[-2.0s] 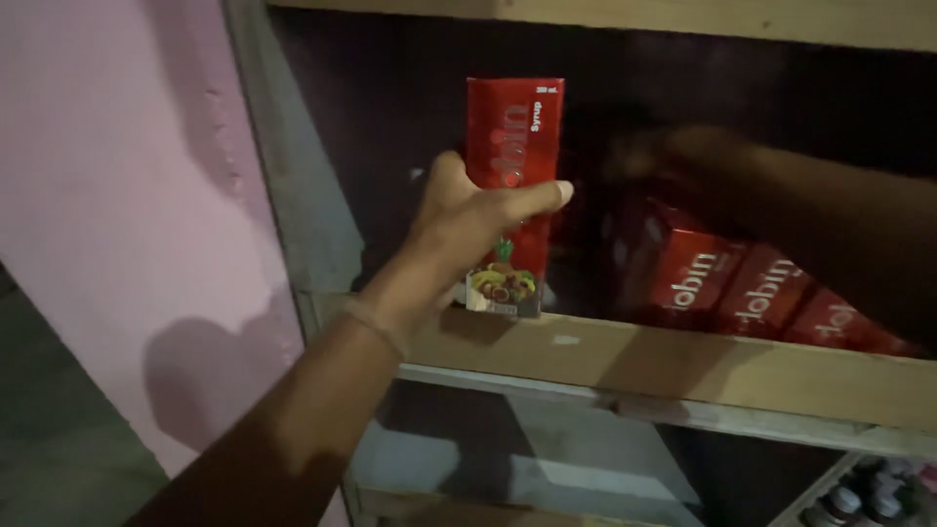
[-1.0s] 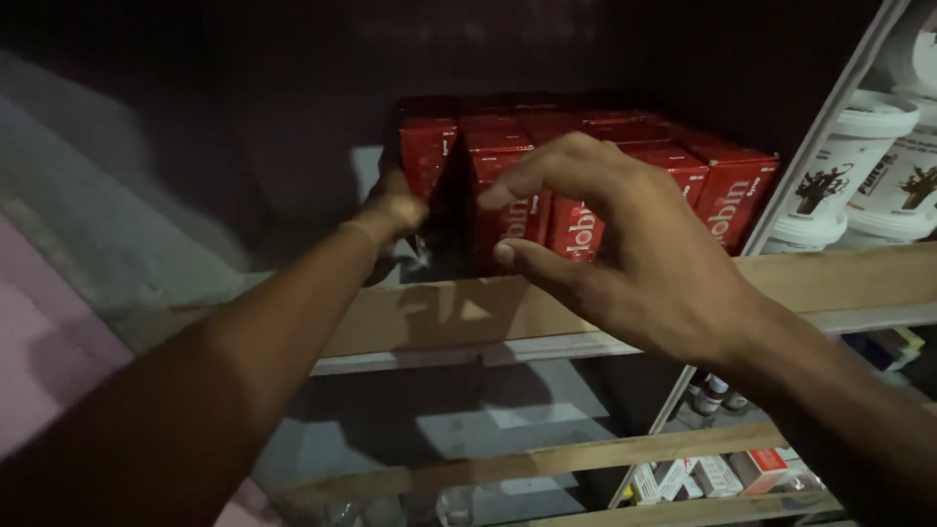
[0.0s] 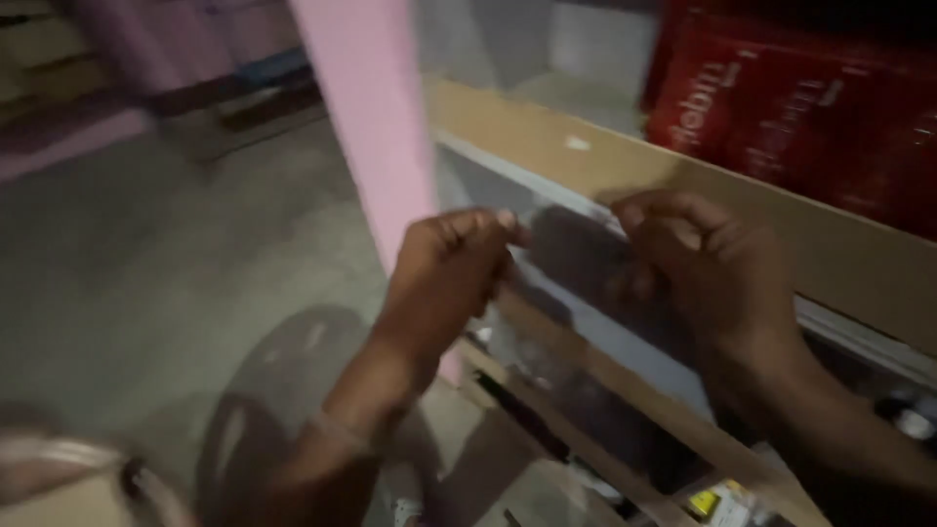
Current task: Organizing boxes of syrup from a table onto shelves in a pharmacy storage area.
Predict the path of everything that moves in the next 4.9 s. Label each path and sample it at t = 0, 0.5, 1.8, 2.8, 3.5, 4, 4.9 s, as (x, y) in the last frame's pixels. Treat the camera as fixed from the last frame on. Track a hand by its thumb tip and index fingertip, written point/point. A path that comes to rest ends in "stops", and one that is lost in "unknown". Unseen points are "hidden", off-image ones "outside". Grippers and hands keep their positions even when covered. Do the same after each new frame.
left hand: (503, 213)/(524, 246) outside unknown
right hand: (634, 229)/(619, 211) outside unknown

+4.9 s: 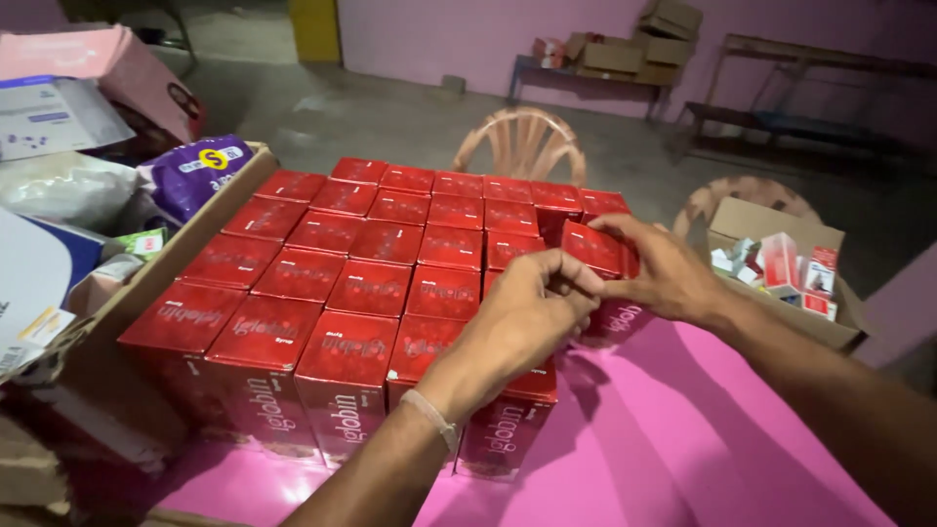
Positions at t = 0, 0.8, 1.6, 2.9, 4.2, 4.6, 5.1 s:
red syrup box: (590, 281) (689, 380) outside outside outside outside outside
red syrup box: (628, 288) (768, 399) outside outside outside outside outside
left hand: (588, 300)/(596, 291) (711, 361)/(713, 319) outside outside outside outside outside
right hand: (598, 295)/(596, 227) (777, 422)/(779, 338) outside outside outside outside outside

